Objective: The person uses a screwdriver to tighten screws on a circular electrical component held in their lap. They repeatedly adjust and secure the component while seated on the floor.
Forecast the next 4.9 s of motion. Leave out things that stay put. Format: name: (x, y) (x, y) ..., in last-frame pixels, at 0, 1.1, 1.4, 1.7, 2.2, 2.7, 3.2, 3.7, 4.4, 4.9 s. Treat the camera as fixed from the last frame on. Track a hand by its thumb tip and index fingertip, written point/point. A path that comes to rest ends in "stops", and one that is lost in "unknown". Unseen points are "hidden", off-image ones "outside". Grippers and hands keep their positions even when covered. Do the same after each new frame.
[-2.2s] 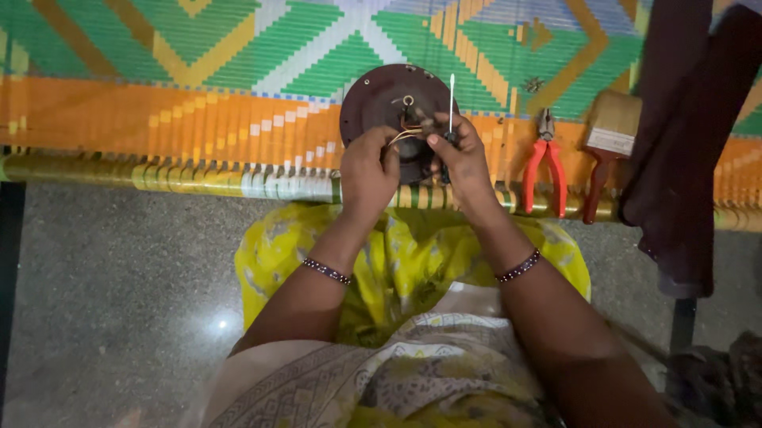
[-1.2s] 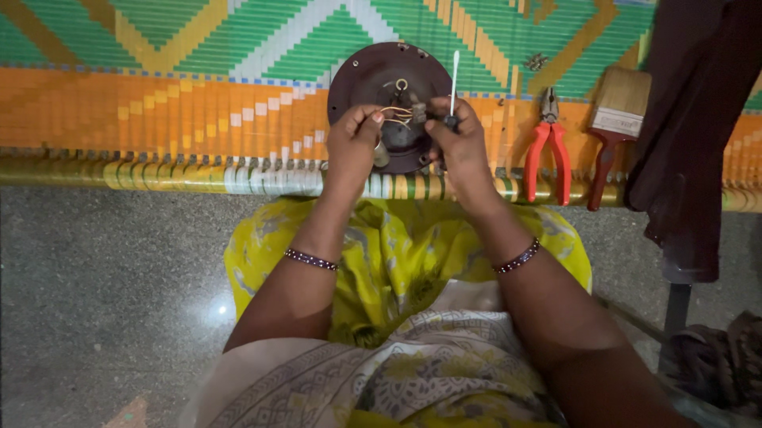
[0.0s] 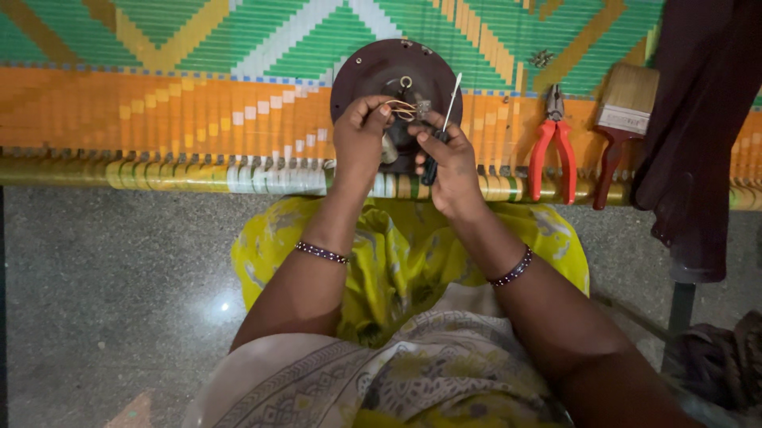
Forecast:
silver capacitor with wires: (388, 147) (395, 158) (398, 161) (401, 163) (402, 168) (403, 165) stops
left hand: (386, 106)/(392, 103) (379, 120)/(386, 105) (400, 135)/(409, 119) (406, 131)/(414, 120) (404, 130)/(412, 124) (397, 134)/(412, 120) (401, 128)/(412, 117) (404, 126)/(413, 118) (404, 126)/(413, 119) (409, 128)/(420, 116)
right hand: (421, 134)/(425, 115) (421, 129)/(429, 127) (417, 131)/(423, 132) (422, 131)/(425, 134) (424, 134)/(422, 135) (421, 132)/(422, 134) (423, 133)/(421, 133) (421, 136)/(421, 136) (422, 140)/(426, 130) (424, 135)/(430, 133)

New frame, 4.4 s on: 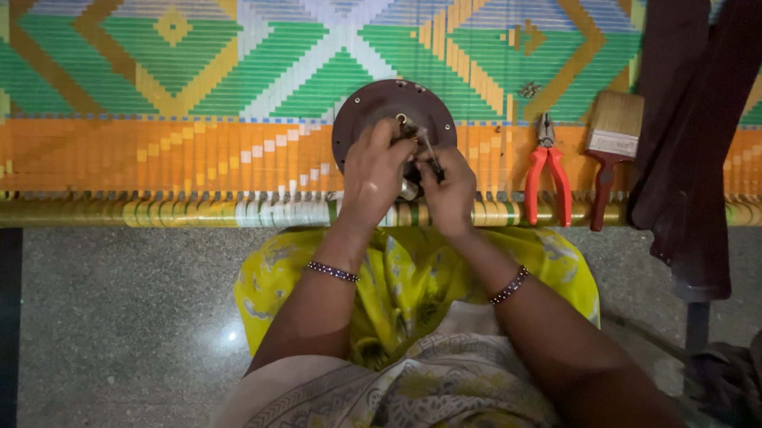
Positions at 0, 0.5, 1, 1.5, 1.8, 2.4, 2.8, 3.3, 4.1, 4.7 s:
black-handled screwdriver: (435, 162) (449, 153) (449, 157) (442, 157) (447, 160) (451, 169) (436, 165) (433, 166) (446, 173) (444, 160)

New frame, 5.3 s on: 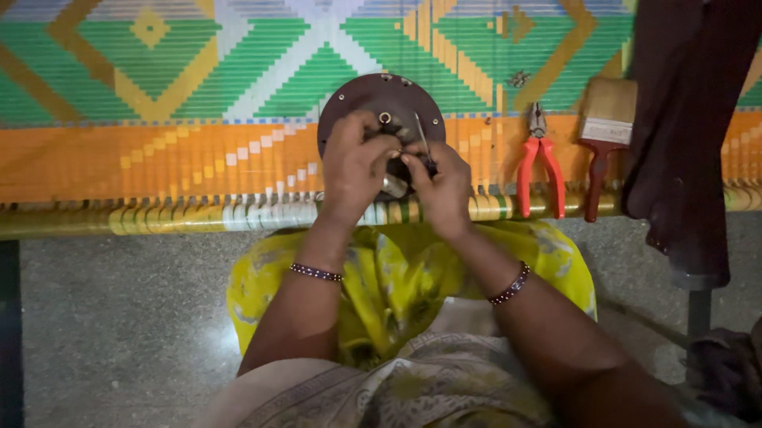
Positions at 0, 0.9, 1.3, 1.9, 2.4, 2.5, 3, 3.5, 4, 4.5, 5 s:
black-handled screwdriver: (427, 156) (440, 160) (420, 162) (422, 188) (442, 169) (443, 155) (443, 143) (443, 138) (445, 141) (447, 149) (437, 126)
silver capacitor with wires: (394, 185) (395, 189) (397, 192) (390, 197) (392, 193) (394, 194) (396, 196) (401, 196) (405, 194) (409, 192) (413, 190)
right hand: (407, 155)/(413, 149) (422, 157)/(422, 155) (411, 155)/(410, 165) (398, 191)/(409, 187) (421, 163)/(427, 157) (422, 152)/(424, 141) (421, 138)/(420, 138) (428, 133)/(425, 134) (434, 131)/(428, 131) (437, 121)/(432, 124) (416, 136)/(415, 112)

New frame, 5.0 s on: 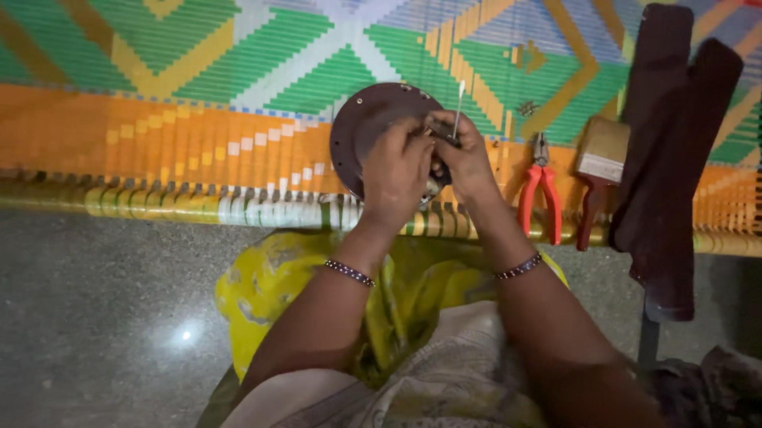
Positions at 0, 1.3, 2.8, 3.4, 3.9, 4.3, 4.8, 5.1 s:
black-handled screwdriver: (454, 134) (456, 137) (465, 136) (468, 142) (467, 139) (461, 137) stops
silver capacitor with wires: (427, 194) hidden hidden (432, 180) stops
left hand: (428, 148)/(428, 140) (430, 143)/(424, 141) (427, 145)/(422, 143) (424, 144)/(420, 139) (426, 148)/(424, 138) (422, 144)/(411, 128) (424, 145)/(420, 135) (425, 146)/(419, 137)

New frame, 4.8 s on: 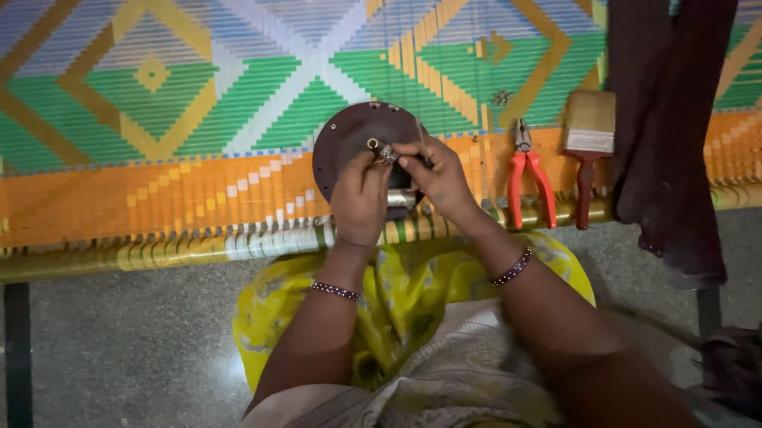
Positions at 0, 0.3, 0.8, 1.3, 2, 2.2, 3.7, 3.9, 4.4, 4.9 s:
black-handled screwdriver: (425, 155) (421, 157) (415, 158) (416, 160) (417, 163) (415, 164) (416, 172) stops
silver capacitor with wires: (400, 199) (401, 199) (402, 199) (403, 203) (400, 204) (398, 205) (372, 204) (369, 205) (363, 205) (369, 209)
left hand: (387, 170)/(380, 162) (389, 171)/(380, 165) (391, 165)/(375, 160) (381, 182)/(363, 163) (378, 173)/(366, 155) (376, 171)/(365, 154) (375, 166)/(359, 141) (376, 164)/(357, 144) (371, 168)/(370, 142) (378, 178)/(371, 141)
right hand: (403, 161)/(397, 149) (400, 165)/(396, 146) (398, 165)/(398, 145) (396, 167)/(399, 152) (396, 171)/(400, 155) (395, 171)/(402, 156) (393, 176)/(403, 165) stops

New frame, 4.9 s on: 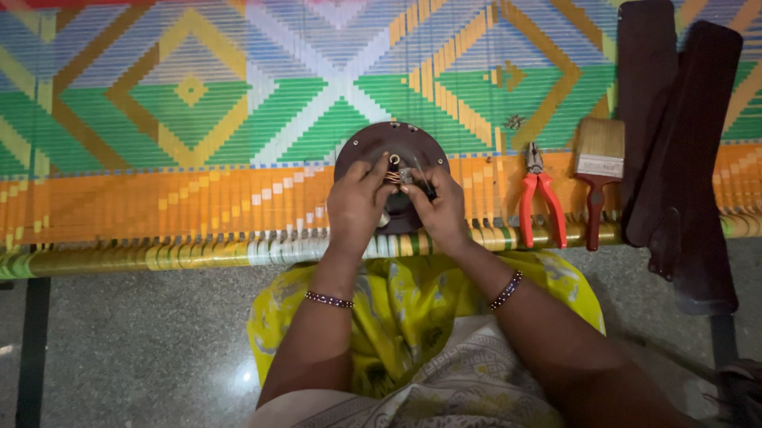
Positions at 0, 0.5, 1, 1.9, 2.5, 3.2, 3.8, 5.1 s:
black-handled screwdriver: (425, 183) (426, 184) (425, 182) (467, 168) (513, 161) (511, 162) (497, 157) (458, 185)
silver capacitor with wires: (382, 218) (382, 219) (383, 218) (386, 219) (392, 216) (393, 217) (392, 217) (401, 215)
left hand: (392, 188)/(387, 154) (392, 183)/(387, 156) (394, 181)/(395, 162) (398, 183)/(404, 161) (406, 176)/(410, 156) (409, 179)/(412, 157) (407, 178)/(408, 156) (406, 181)/(393, 168)
right hand: (406, 186)/(416, 179) (407, 187)/(418, 178) (405, 184)/(416, 177) (452, 164)/(458, 146) (508, 169)/(517, 168) (513, 165)/(517, 170) (481, 161)/(485, 164) (433, 185)/(437, 182)

